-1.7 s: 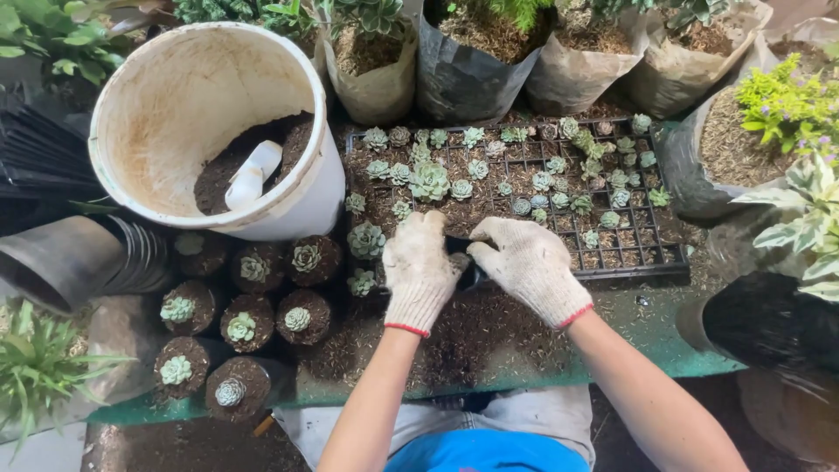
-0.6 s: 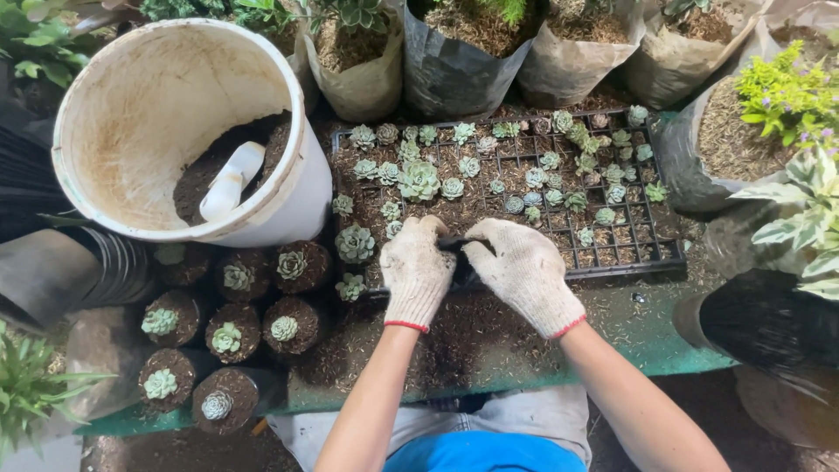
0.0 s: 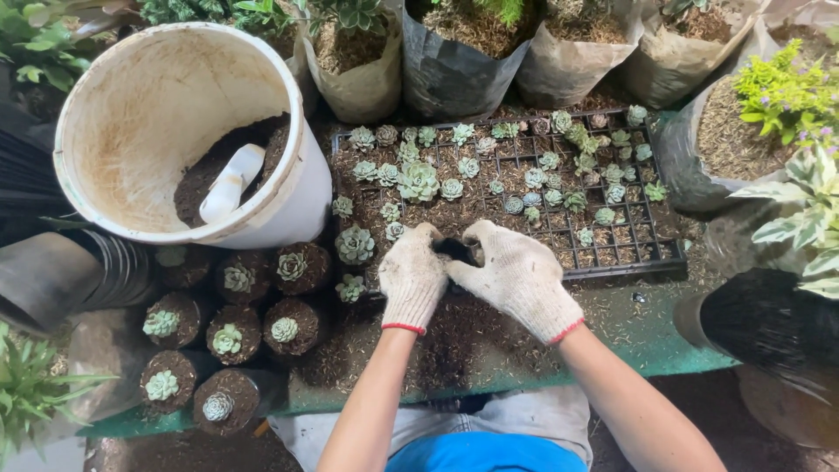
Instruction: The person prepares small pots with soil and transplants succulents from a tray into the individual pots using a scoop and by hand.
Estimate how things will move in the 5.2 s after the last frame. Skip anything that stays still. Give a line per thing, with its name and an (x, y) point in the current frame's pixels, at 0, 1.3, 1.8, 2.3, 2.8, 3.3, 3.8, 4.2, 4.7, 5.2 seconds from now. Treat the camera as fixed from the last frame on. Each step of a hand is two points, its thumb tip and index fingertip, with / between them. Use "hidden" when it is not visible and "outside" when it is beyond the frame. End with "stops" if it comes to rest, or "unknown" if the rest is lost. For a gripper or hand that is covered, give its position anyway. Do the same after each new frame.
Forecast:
left hand: (441, 252)/(440, 247) (436, 259)/(429, 248) (438, 257)/(441, 249) (442, 247)/(433, 234) (437, 275)/(436, 231) (451, 249)/(455, 243) (460, 249)/(458, 238) (448, 251)/(451, 244) (434, 265)/(424, 252) (459, 252)/(452, 248)
right hand: (452, 264)/(467, 245) (471, 237)/(474, 230) (471, 236)/(478, 230) (461, 249)/(474, 231) (477, 239)/(475, 228) (479, 254)/(481, 234) (476, 246)/(473, 240) (466, 247)/(469, 234) (452, 244)/(463, 221) (460, 252)/(455, 243)

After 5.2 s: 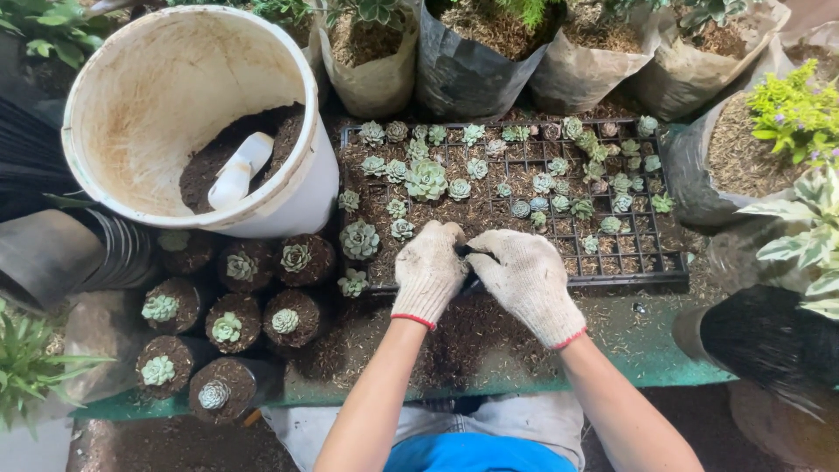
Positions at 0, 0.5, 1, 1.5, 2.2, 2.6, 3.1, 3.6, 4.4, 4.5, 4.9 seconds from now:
small black plastic planting bag: (467, 260) (469, 262) (476, 253) (475, 253) (476, 263) (471, 261) (472, 257) (463, 257) (466, 247) stops
left hand: (466, 255)/(460, 252) (451, 256)/(454, 242) (463, 253)/(453, 234) (470, 261)/(459, 244) (462, 268)/(448, 240) (451, 246)/(447, 233) (453, 244)/(442, 219) (445, 244)/(434, 217) (447, 247)/(446, 228) (442, 236)/(446, 214) (443, 238)/(448, 229)
right hand: (470, 256)/(466, 247) (481, 270)/(482, 249) (478, 261)/(481, 237) (477, 257)/(480, 235) (484, 261)/(489, 234) (488, 261)/(486, 235) (484, 263)/(483, 228) (482, 242)/(478, 224) (475, 243)/(480, 212) (479, 251)/(481, 221) (459, 294)/(457, 261)

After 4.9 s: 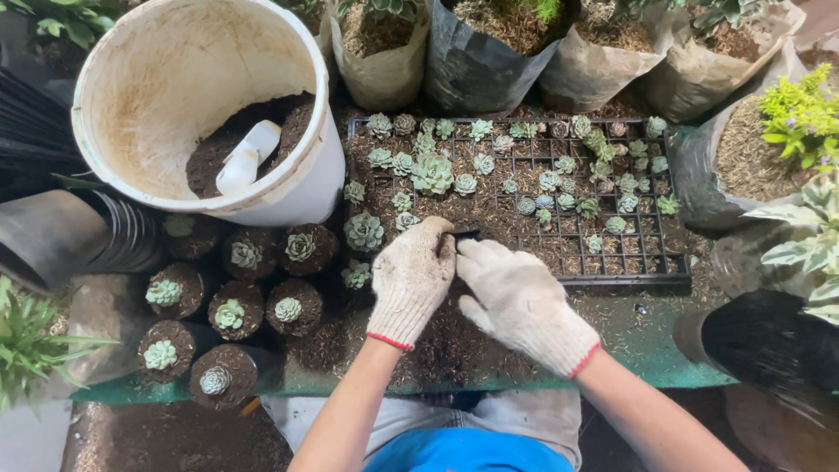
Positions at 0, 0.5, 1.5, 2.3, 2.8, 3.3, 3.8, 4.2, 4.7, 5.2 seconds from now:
white plastic scoop: (246, 159) (246, 159) (246, 159) (246, 159) (246, 159) (246, 159) (246, 159) (246, 159) (232, 126) (233, 116)
left hand: (445, 241)/(450, 231) (453, 239)/(456, 240) (434, 243)/(443, 237) (443, 245)/(428, 232) (443, 264)/(439, 242) (438, 253)/(439, 234) (298, 198)/(294, 177) (77, 98)/(105, 71) (131, 79)/(146, 63) (153, 82)/(180, 83)
right hand: (459, 299)/(458, 265) (448, 289)/(466, 274) (469, 287)/(474, 279) (463, 260)/(468, 249) (472, 247)/(480, 246) (460, 298)/(453, 255) (444, 239)/(433, 223) (229, 175)/(238, 143) (249, 138)/(292, 110) (255, 137)/(294, 127)

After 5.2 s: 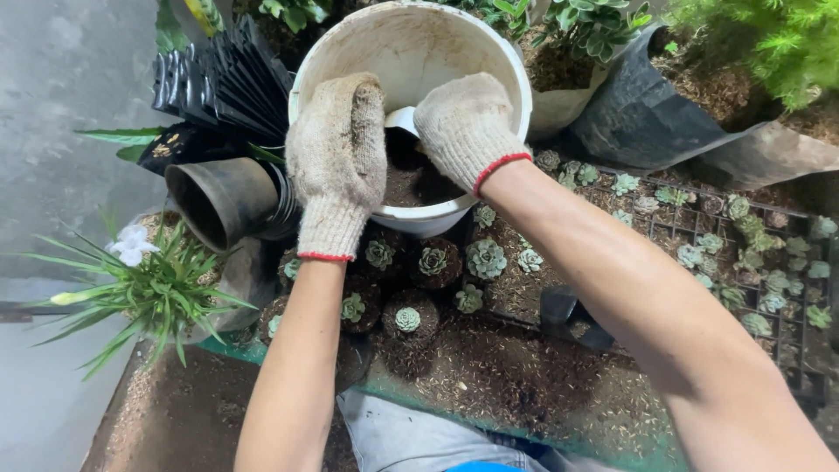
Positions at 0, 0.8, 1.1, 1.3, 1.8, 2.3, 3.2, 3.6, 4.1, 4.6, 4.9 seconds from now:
small black plastic planting bag: (572, 316) (572, 316) (572, 316) (572, 316) (572, 316) (572, 316) (574, 311) (590, 331) stops
white plastic scoop: (404, 128) (420, 159) (452, 165) (472, 178) (594, 254) (700, 306) (716, 383) (760, 330) (473, 142) (477, 166) (479, 182)
left hand: (369, 93)/(383, 94) (371, 95)/(381, 91) (356, 94)/(356, 72) (383, 68)/(397, 40) (640, 246)/(636, 168) (658, 437)/(652, 345) (585, 327)/(598, 299) (581, 283)/(579, 268) (402, 152)/(369, 125) (417, 135)/(382, 107) (417, 132)/(387, 111)
right hand: (420, 154)/(457, 152) (458, 172)/(467, 174) (513, 223)/(506, 188) (532, 247)/(526, 211) (588, 298)/(589, 255) (773, 412)/(741, 353) (797, 431)/(785, 407) outside (581, 158)/(567, 150) (464, 164)/(466, 168) (456, 184)/(462, 187)

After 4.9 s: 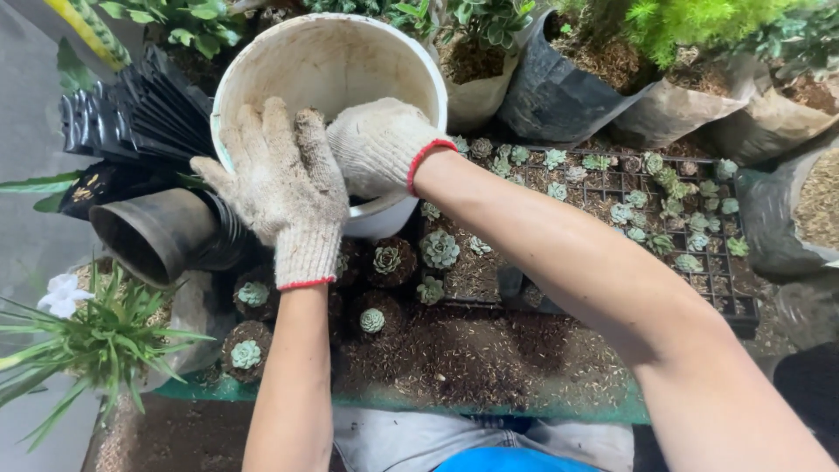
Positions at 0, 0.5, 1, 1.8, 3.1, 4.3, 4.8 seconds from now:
small black plastic planting bag: (522, 288) (522, 288) (522, 288) (522, 288) (549, 311) (559, 298) (559, 298)
white plastic scoop: (369, 158) (377, 182) (444, 203) (649, 285) (652, 333) (439, 173) (360, 128)
left hand: (303, 122)/(274, 108) (312, 126)/(275, 90) (300, 130)/(267, 105) (305, 150)/(272, 124) (542, 319)/(545, 281) (320, 163)/(301, 118) (333, 127)/(305, 101)
right hand: (358, 168)/(367, 171) (393, 197)/(430, 205) (481, 235)/(503, 233) (751, 352)/(706, 309) (728, 361)/(725, 348) (501, 219)/(521, 192) (383, 139)/(404, 144)

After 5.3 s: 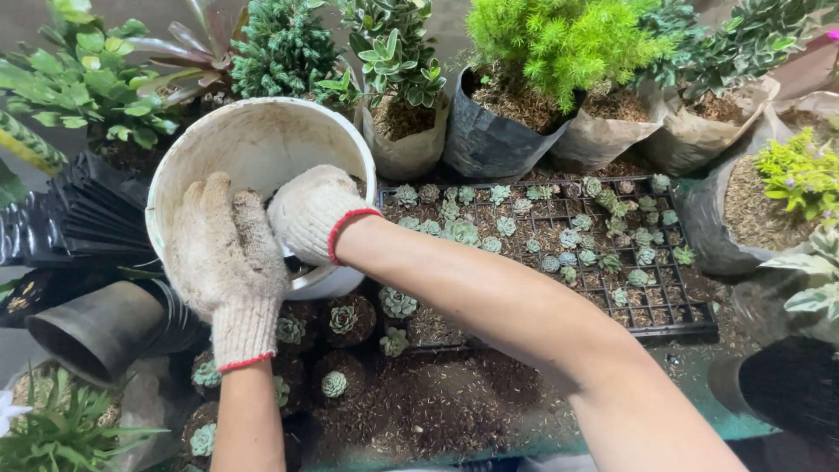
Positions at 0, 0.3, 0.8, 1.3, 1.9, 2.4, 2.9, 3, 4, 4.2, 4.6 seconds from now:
small black plastic planting bag: (480, 328) (480, 328) (480, 328) (480, 328) (480, 328) (480, 328) (480, 328) (480, 328) (506, 311) (506, 312) (509, 325)
white plastic scoop: (286, 246) (283, 244) hidden hidden (282, 259) (318, 252) (432, 259) (483, 269) (571, 316) (575, 307) (431, 185)
left hand: (244, 195)/(219, 176) (240, 195)/(212, 176) (239, 195)/(205, 178) (237, 199)/(197, 180) (234, 196)/(201, 174) (229, 199)/(193, 181) (251, 202)/(212, 185) (273, 204)/(238, 191) (485, 315)/(483, 281) (479, 309)/(478, 277) (321, 229)/(287, 194)
right hand: (302, 225)/(313, 225) (295, 229)/(302, 222) (300, 223)/(303, 230) (300, 224)/(300, 214) (314, 276)/(308, 251) (389, 282)/(365, 241) (515, 301)/(479, 260) (575, 316)/(532, 276) (606, 325)/(662, 329) (610, 315)/(679, 324) (518, 221)/(525, 210)

